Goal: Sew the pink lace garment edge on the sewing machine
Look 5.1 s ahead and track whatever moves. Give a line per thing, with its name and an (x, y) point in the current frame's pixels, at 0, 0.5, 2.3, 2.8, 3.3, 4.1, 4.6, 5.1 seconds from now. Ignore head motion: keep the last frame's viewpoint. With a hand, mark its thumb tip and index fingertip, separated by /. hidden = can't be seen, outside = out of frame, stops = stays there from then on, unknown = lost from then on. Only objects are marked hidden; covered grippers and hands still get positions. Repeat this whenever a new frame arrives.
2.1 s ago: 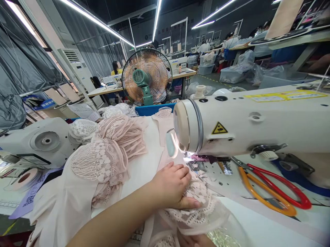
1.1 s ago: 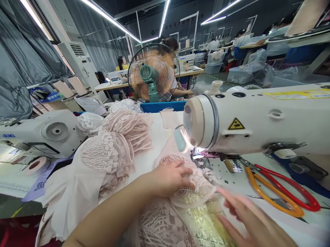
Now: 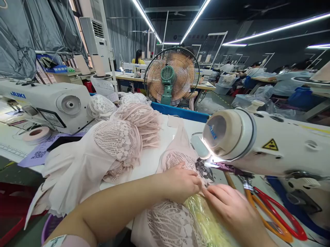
pink lace bra garment: (173, 199) (175, 194) (175, 181) (176, 187) (178, 185) (179, 184) (179, 182) (178, 180)
left hand: (189, 195)/(195, 193) (192, 181)/(192, 183) (181, 172)/(185, 167) (186, 189)/(187, 192) (196, 192)/(193, 180) (196, 197)/(194, 184) (204, 198)/(191, 178) (207, 192)/(193, 176)
right hand: (215, 197)/(204, 193) (210, 187)/(202, 181) unknown

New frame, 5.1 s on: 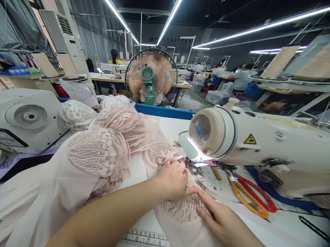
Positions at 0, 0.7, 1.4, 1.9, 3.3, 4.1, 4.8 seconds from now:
pink lace bra garment: (171, 184) (172, 182) (172, 179) (173, 170) (172, 153) (171, 151) (169, 143)
left hand: (200, 192)/(185, 177) (203, 187)/(185, 174) (189, 178)/(180, 166) (191, 216)/(180, 180) (168, 164)/(166, 143) (197, 212)/(192, 189) (188, 203)/(191, 191)
right hand: (198, 206)/(190, 186) (197, 197)/(189, 182) (197, 190)/(192, 177) (209, 207)/(195, 196) (200, 192)/(189, 181) (211, 220)/(201, 210) (204, 200)/(192, 188)

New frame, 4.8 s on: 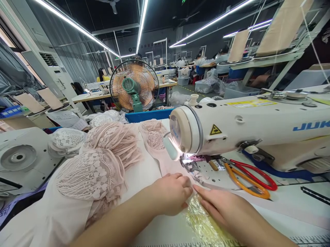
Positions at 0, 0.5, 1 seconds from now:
pink lace bra garment: (160, 148) (156, 142) (156, 140)
left hand: (188, 206)/(190, 192) (185, 194)/(184, 183) (189, 197)/(184, 180)
right hand: (204, 198)/(192, 188) (197, 192)/(188, 178) (196, 192)/(187, 180)

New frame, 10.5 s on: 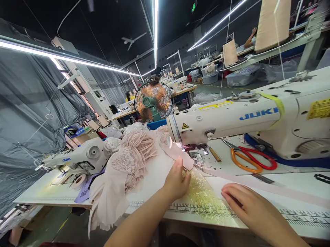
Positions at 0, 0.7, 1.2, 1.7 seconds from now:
pink lace bra garment: (171, 147) (167, 142) (172, 134) (166, 144)
left hand: (189, 175)/(184, 158) (177, 152)/(170, 151) (178, 145)/(175, 140) (117, 156)/(114, 158)

